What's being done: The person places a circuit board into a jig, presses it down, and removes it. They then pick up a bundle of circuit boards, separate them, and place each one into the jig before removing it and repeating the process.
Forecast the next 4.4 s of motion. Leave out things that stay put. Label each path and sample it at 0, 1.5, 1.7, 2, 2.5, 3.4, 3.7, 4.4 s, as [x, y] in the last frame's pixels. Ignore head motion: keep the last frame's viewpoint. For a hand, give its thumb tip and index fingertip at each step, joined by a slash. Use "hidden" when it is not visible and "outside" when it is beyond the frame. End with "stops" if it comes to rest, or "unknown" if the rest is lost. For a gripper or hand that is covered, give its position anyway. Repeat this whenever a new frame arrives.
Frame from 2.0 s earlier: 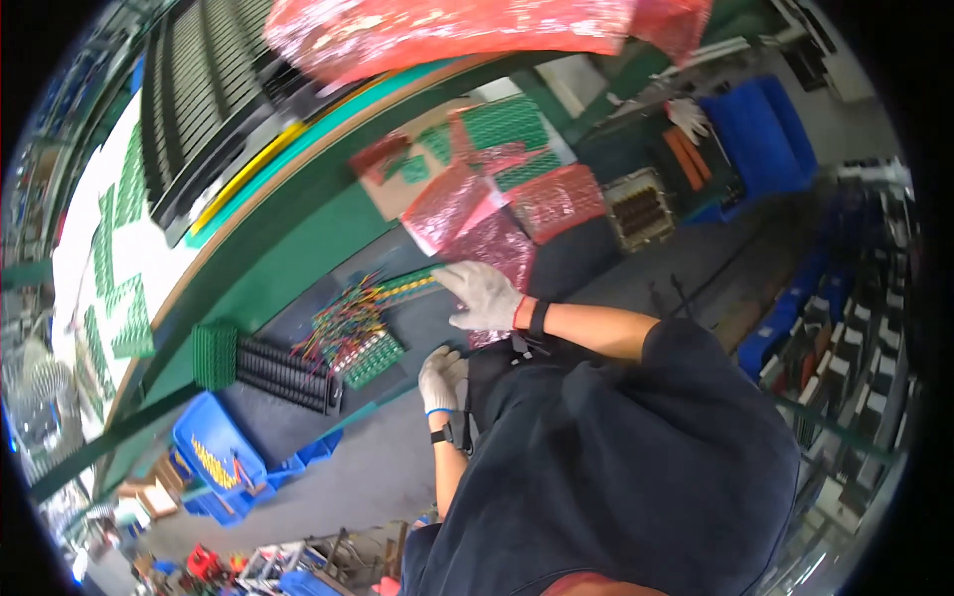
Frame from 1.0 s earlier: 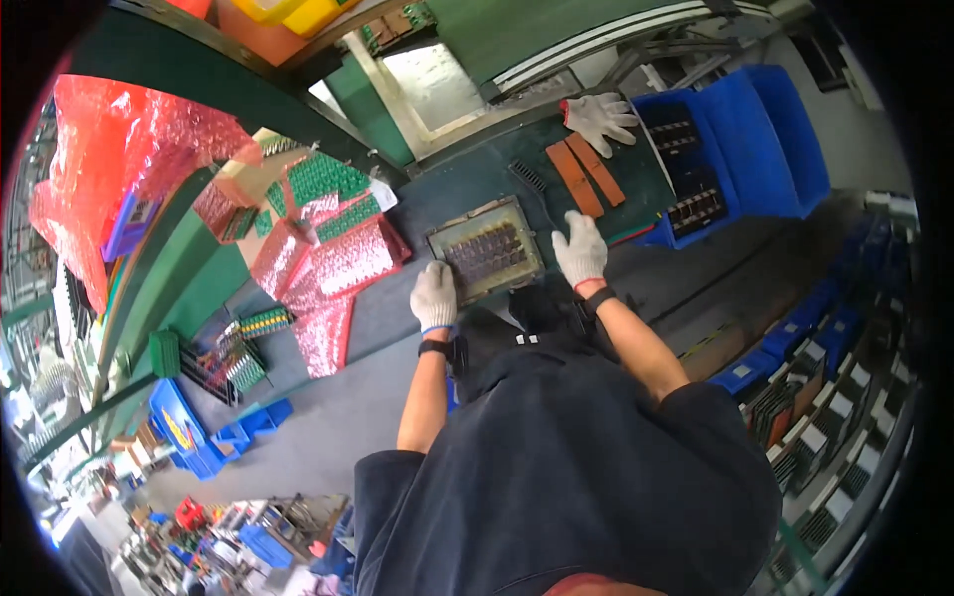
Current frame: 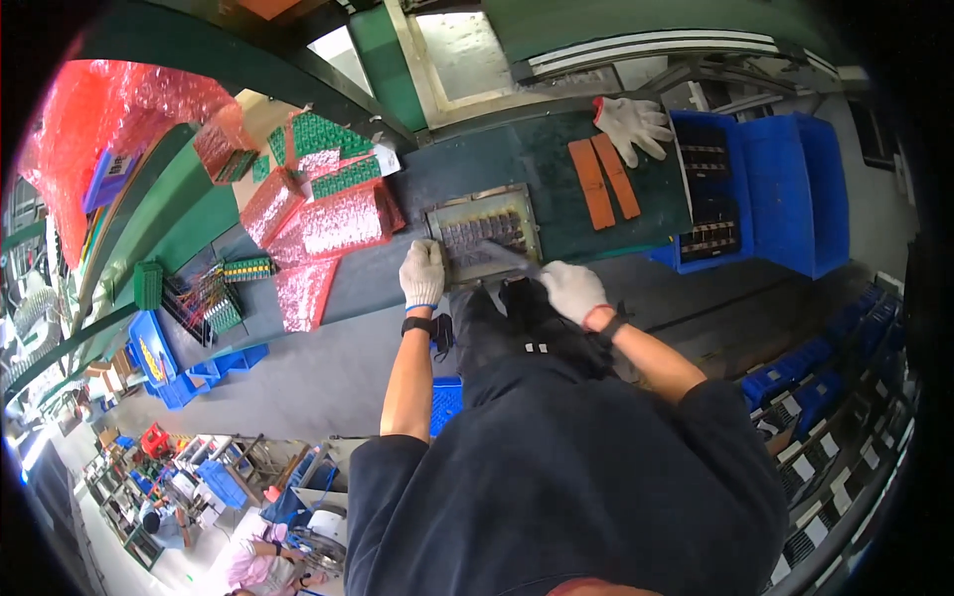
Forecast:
metal-framed circuit board jig: [484, 235] [507, 243] [508, 243] [486, 244] [453, 253] stops
black brush: [511, 258] [553, 171] stops
bundle of boards in pink bubble wrap: [271, 207] [271, 207] [271, 207] [271, 207] [271, 207] [285, 208] [286, 199] [277, 185]
left hand: [435, 242]/[430, 246] [499, 247]/[481, 232] [464, 215]/[453, 211] [437, 237]/[436, 242] [358, 275]/[360, 274] [329, 248]/[333, 248] [314, 244]/[323, 239] [305, 220]/[315, 213]
right hand: [548, 274]/[550, 274] [561, 218]/[570, 194] [566, 243]/[586, 223] [527, 248]/[539, 237] [487, 231]/[497, 203] [287, 206]/[275, 185] [284, 192]/[275, 166] [286, 194]/[282, 171]

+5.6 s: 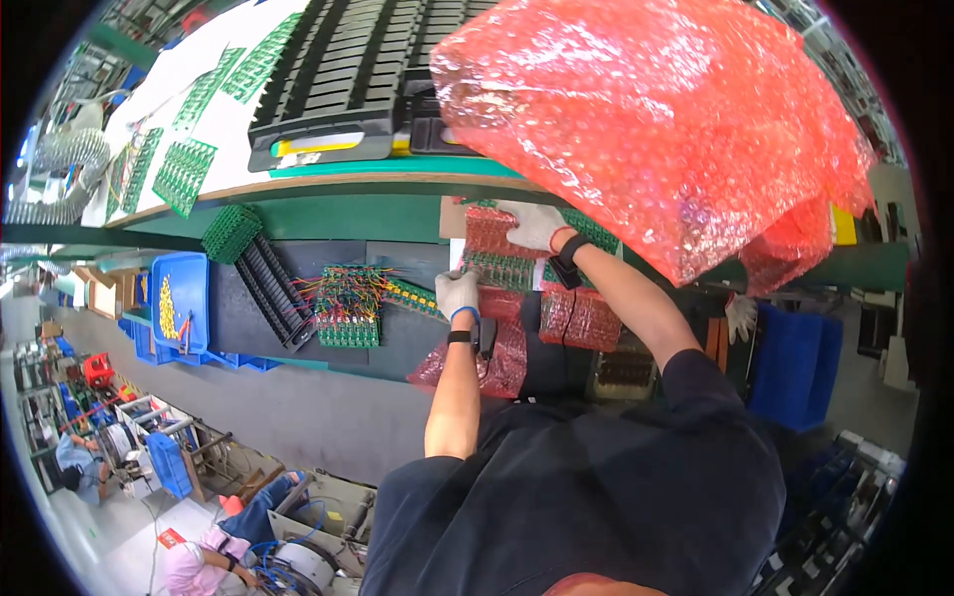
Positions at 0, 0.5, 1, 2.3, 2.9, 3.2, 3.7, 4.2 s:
wide green circuit board panel: [499, 270] [478, 324] [558, 381] [606, 373] [608, 372] [611, 374] [618, 378] [622, 379]
left hand: [474, 270]/[462, 274] [452, 343]/[452, 343] [520, 398]/[518, 395] [579, 381]/[572, 382] [582, 382]/[572, 381] [585, 385]/[575, 384] [551, 341]/[531, 330] [554, 307]/[532, 295]
right hand: [511, 234]/[500, 210] [503, 240]/[487, 223] [600, 295]/[591, 275] [627, 392]/[629, 394] [633, 387]/[634, 393] [633, 390]/[637, 394] [629, 381]/[638, 377] [600, 295]/[614, 276]

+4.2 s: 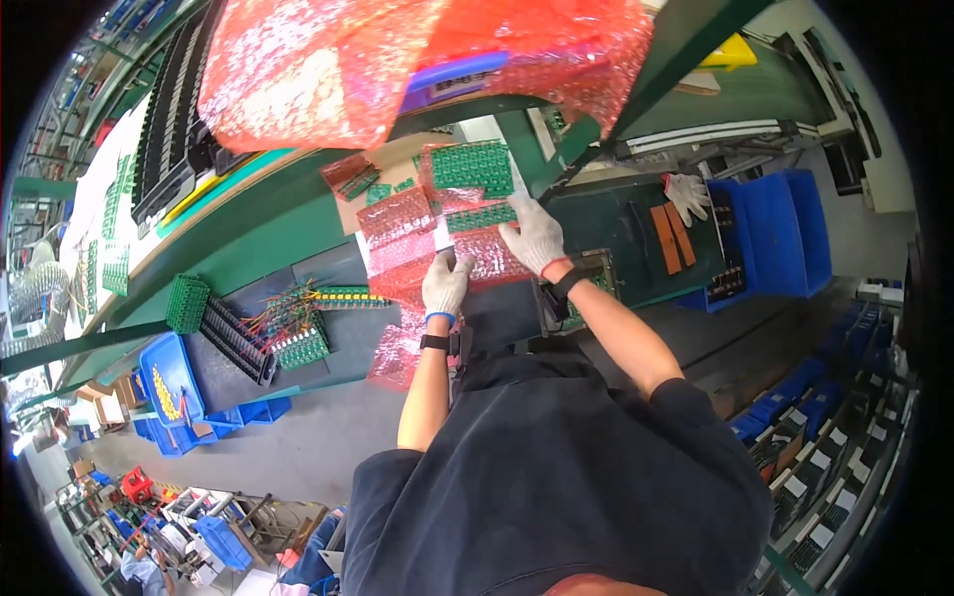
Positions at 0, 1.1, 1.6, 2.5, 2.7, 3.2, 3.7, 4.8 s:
narrow green circuit board panel: [480, 218] [489, 219] [484, 212] [561, 270] [559, 272] [565, 270] stops
left hand: [467, 255]/[448, 254] [445, 223]/[455, 224] [428, 225]/[435, 221] [529, 303]/[522, 296] [537, 302]/[528, 291] [544, 304]/[534, 284] [543, 308]/[530, 286] [542, 295]/[528, 281]
right hand: [506, 225]/[514, 202] [513, 204]/[518, 203] [517, 206]/[513, 205] [588, 259]/[582, 255] [589, 257]/[585, 251] [601, 262]/[597, 252] [592, 299]/[590, 278] [597, 287]/[595, 266]

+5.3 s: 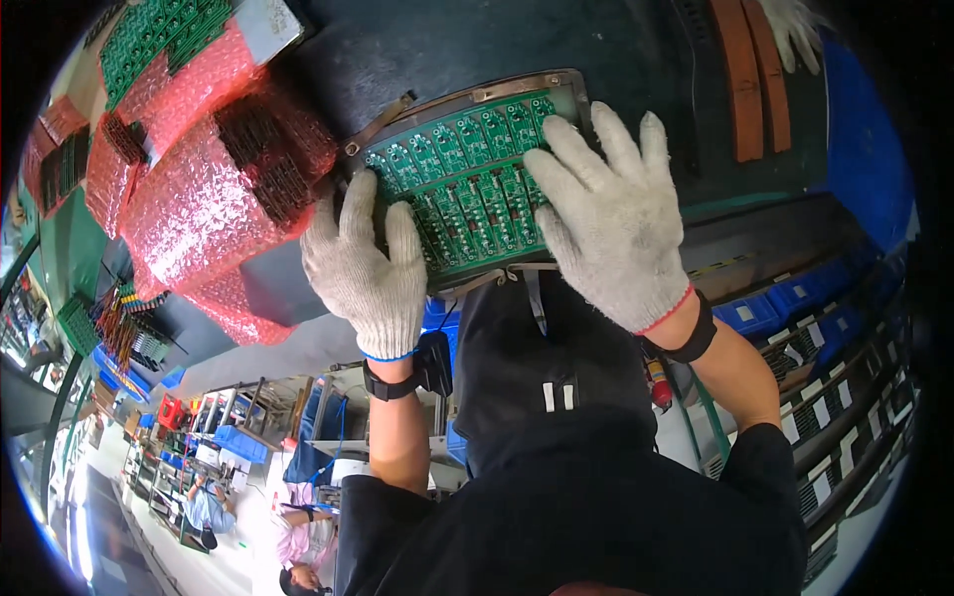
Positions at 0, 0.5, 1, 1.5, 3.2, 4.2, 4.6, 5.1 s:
metal-framed circuit board jig: [470, 182] [470, 182] [474, 181] [459, 182] [785, 118] [791, 129] stops
wide green circuit board panel: [477, 215] [477, 215] [477, 215] [473, 215] [795, 146] hidden hidden [794, 161]
narrow green circuit board panel: [459, 145] [459, 145] [459, 145] [451, 143] [788, 86] hidden hidden [790, 89]
left hand: [394, 208]/[367, 176] [401, 241]/[375, 198] [378, 253]/[358, 233] [371, 249]/[357, 235] [721, 138]/[704, 105] [321, 305]/[320, 284] [360, 301]/[357, 278] [318, 313]/[329, 304]
right hand: [563, 205]/[544, 153] [580, 217]/[561, 181] [605, 197]/[606, 166] [576, 188]/[571, 169] [830, 143]/[824, 116] unknown

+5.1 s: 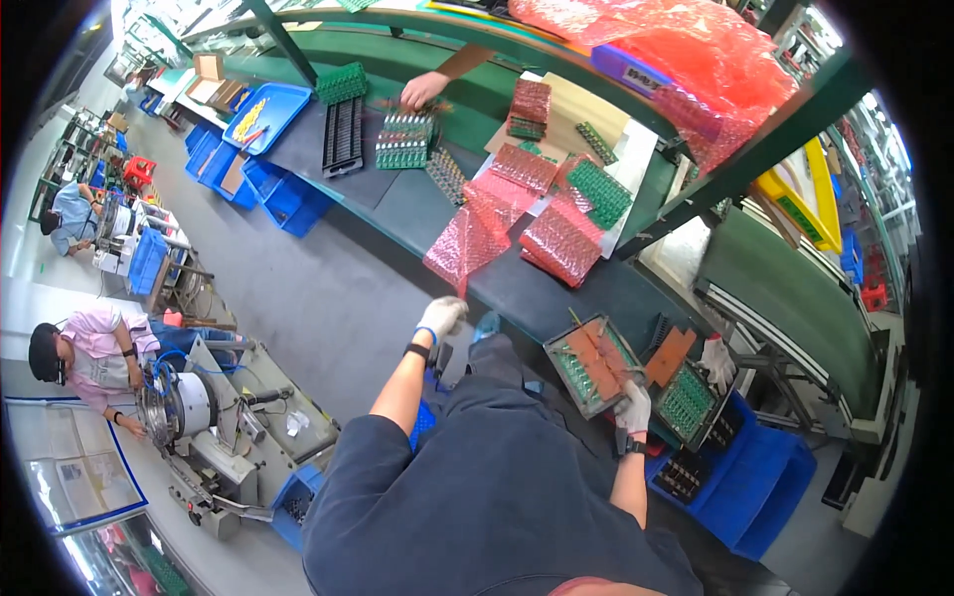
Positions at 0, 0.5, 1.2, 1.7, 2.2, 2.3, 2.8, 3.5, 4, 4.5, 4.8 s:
jig with orange plates and wired boards: [595, 365] [591, 339] hidden hidden hidden hidden hidden [600, 344] stops
bunch of circuit board strips with yellow parts: [446, 176] [446, 176] [447, 176] [435, 168] [430, 170] [428, 167] [438, 156] [434, 113] [493, 49] [504, 53] [505, 48]
left hand: [466, 304]/[468, 309] [433, 196]/[437, 206] [464, 201]/[471, 205] [453, 189]/[464, 196] [460, 193]/[459, 208] [456, 190]/[453, 206] [452, 183]/[458, 191] [400, 153]/[401, 154] [407, 162]/[402, 157] stops
right hand: [636, 383]/[629, 381] [629, 352]/[643, 356] [458, 195]/[474, 179] [451, 197]/[462, 172] [448, 196]/[457, 171] [447, 194]/[455, 169] [454, 187]/[468, 164] [464, 129]/[472, 124] [516, 54]/[527, 55] [526, 56]/[540, 57] [528, 54]/[545, 55]

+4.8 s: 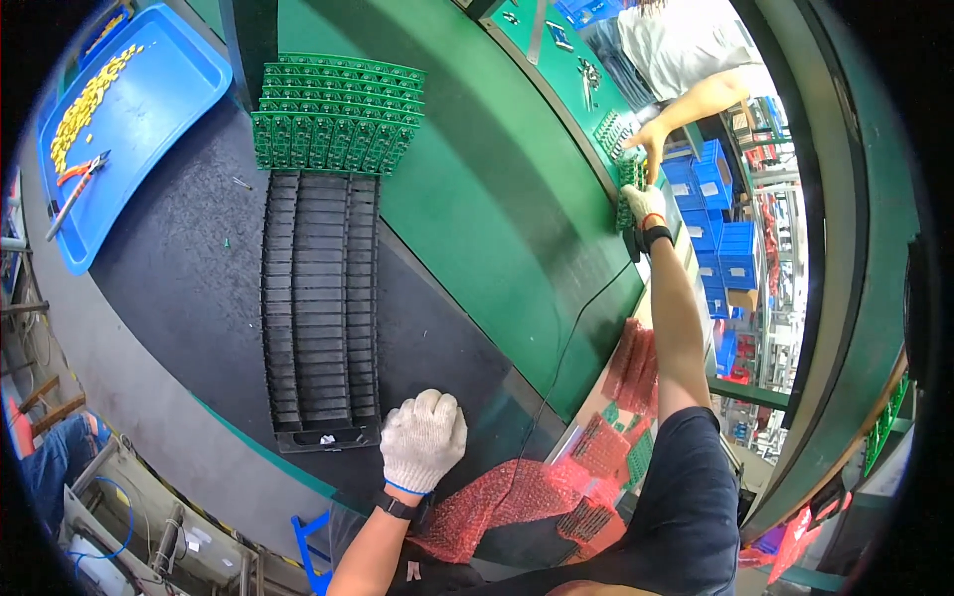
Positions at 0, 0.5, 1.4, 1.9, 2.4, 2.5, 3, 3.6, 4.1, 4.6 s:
jig with orange plates and wired boards: [584, 565] [584, 565] [584, 565] [584, 565] [584, 565] [584, 565] [584, 565] [565, 544] stops
bunch of circuit board strips with yellow parts: [630, 191] [626, 181] [635, 82] hidden hidden hidden hidden hidden hidden hidden
loose pink bubble wrap sheet: [492, 501] [492, 501] [492, 501] [488, 465] [431, 428] [430, 435] [423, 431] stops
left hand: [451, 413]/[448, 408] [443, 412]/[442, 406] [440, 397]/[437, 396] [472, 502]/[466, 485] [443, 430]/[435, 422] [444, 443]/[428, 421] [579, 521]/[574, 511] [534, 560]/[537, 549] [519, 552]/[521, 543] [526, 558]/[533, 546]
right hand: [623, 185]/[633, 192] [631, 170]/[637, 182] [691, 248]/[652, 233] [617, 592]/outside [594, 562]/[590, 555] [591, 564]/[587, 557] [570, 584]/[566, 581] [551, 558]/[561, 557] [549, 560]/[553, 558] [542, 560]/[551, 559]

